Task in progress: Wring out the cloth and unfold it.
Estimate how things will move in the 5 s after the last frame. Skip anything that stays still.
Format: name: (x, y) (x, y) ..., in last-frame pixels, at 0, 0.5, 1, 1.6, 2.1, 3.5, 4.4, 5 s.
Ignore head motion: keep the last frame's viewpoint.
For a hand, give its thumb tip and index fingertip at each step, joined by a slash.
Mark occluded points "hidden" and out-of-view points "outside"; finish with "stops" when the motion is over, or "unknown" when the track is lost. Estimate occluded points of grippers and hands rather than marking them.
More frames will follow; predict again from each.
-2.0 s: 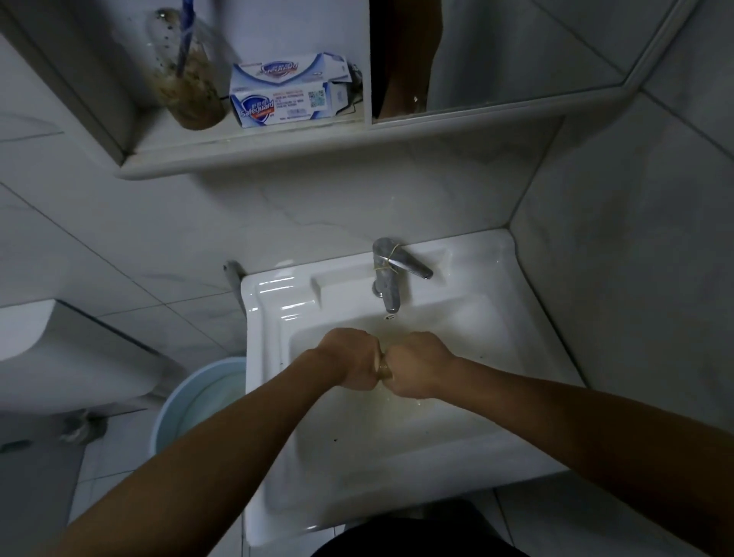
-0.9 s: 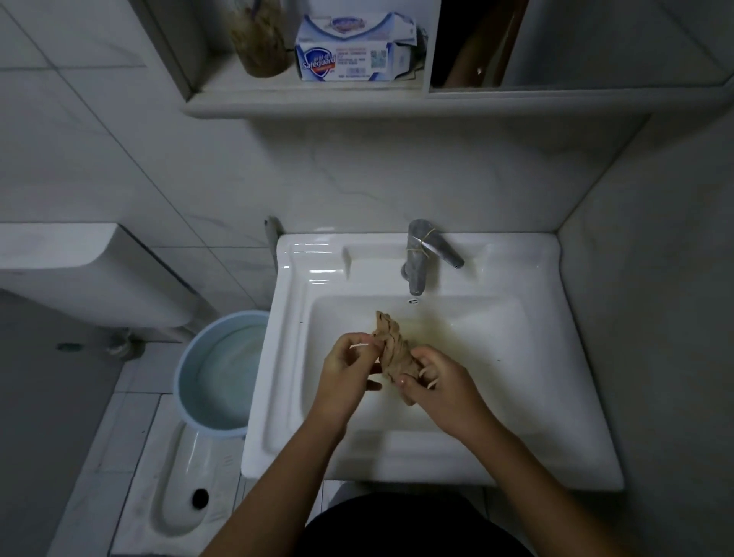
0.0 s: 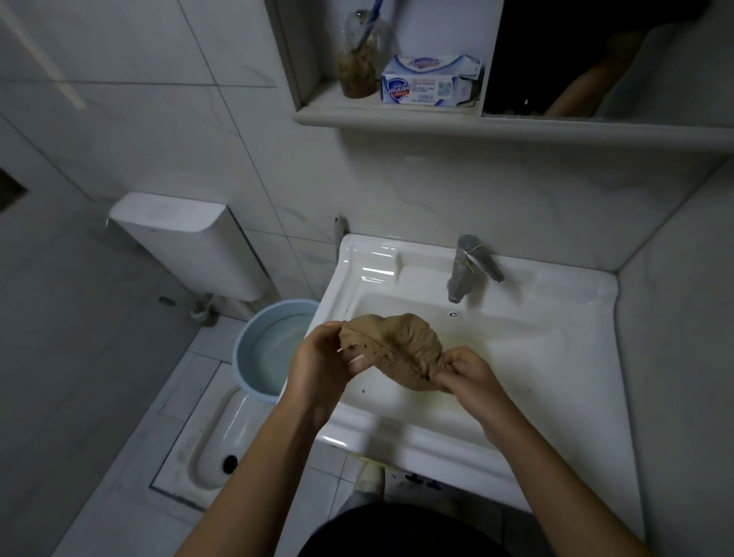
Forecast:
tan cloth: (395, 347) (411, 353) (421, 342) (425, 326) (425, 350) (426, 429) (419, 418) (362, 386)
left hand: (345, 328)/(356, 327) (395, 329)/(407, 317) (367, 307)/(381, 311) (365, 278)/(368, 276) (367, 320)/(368, 321) (363, 412)/(364, 397) (370, 395)/(369, 372) (359, 407)/(359, 390)
right hand: (431, 377)/(437, 370) (418, 355)/(427, 346) (453, 361)/(480, 361) (492, 346)/(488, 349) (488, 372)/(488, 383) (484, 423)/(487, 416) (449, 419)/(480, 439) (367, 390)/(371, 381)

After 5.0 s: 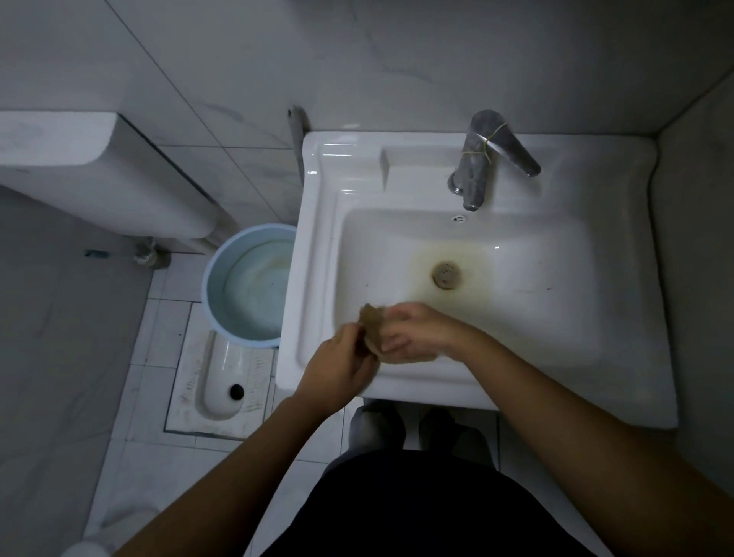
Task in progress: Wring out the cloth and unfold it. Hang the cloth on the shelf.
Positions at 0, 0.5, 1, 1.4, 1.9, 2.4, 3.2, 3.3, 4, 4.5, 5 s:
tan cloth: (374, 330) (391, 338) (409, 270) (440, 266) (391, 261) (418, 286) (410, 301) (409, 302) (390, 364) outside outside
left hand: (376, 355)/(371, 334) (368, 350)/(363, 351) (372, 246)/(402, 270) (416, 264)/(416, 260) (384, 246)/(390, 244) (376, 269)/(377, 268) (397, 262)/(395, 267) (398, 264)/(398, 268) (266, 495)/(279, 491) outside outside
right hand: (382, 334)/(381, 319) (408, 336)/(425, 346) (426, 274)/(420, 264) (482, 258)/(477, 238) (412, 257)/(416, 242) (411, 279)/(427, 285) (410, 302)/(425, 313) (406, 297)/(421, 299) (392, 366)/(398, 362) outside outside

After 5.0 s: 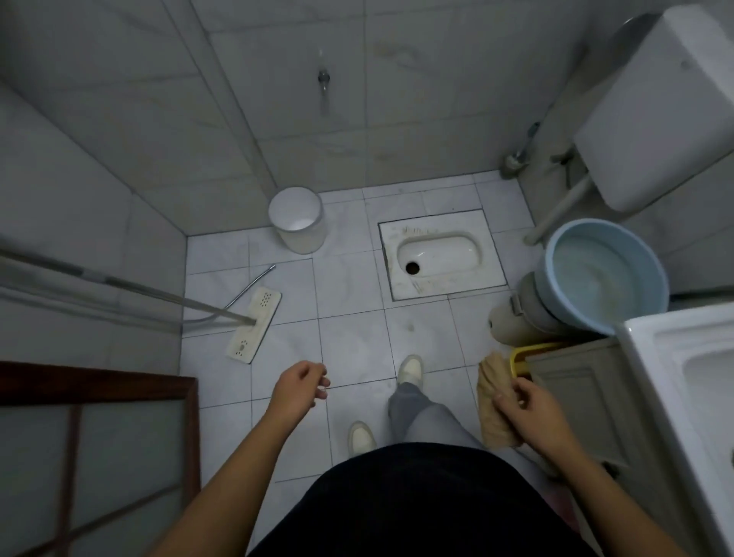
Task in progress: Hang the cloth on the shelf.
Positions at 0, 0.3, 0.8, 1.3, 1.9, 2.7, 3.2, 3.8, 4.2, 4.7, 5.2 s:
tan cloth: (497, 400) (426, 314) (351, 194) (457, 213) (509, 163) (560, 124) (643, 61) outside outside outside hidden
left hand: (320, 370)/(327, 379) (269, 347)/(277, 357) (235, 287)/(242, 294) (342, 131)/(342, 142) (408, 95)/(404, 103) (526, 63)/(519, 67) (568, 42)/(563, 47) outside outside outside unknown
right hand: (492, 397)/(502, 397) (423, 311)/(430, 315) (349, 189)/(350, 190) (459, 210)/(460, 214) (512, 158)/(511, 164) (565, 123)/(564, 123) (649, 55)/(653, 61) outside outside outside unknown

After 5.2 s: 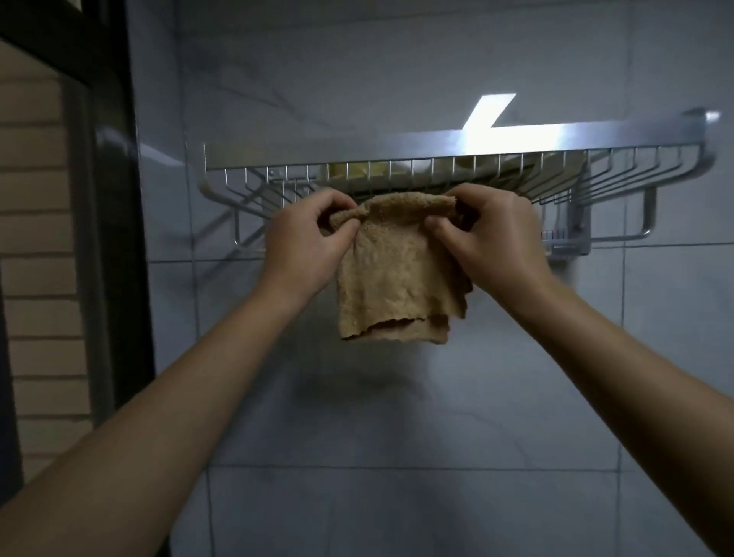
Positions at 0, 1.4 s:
tan cloth: (399, 266) (389, 278)
left hand: (356, 224)/(356, 214) (338, 252)/(341, 242)
right hand: (428, 216)/(433, 213) (430, 251)/(418, 236)

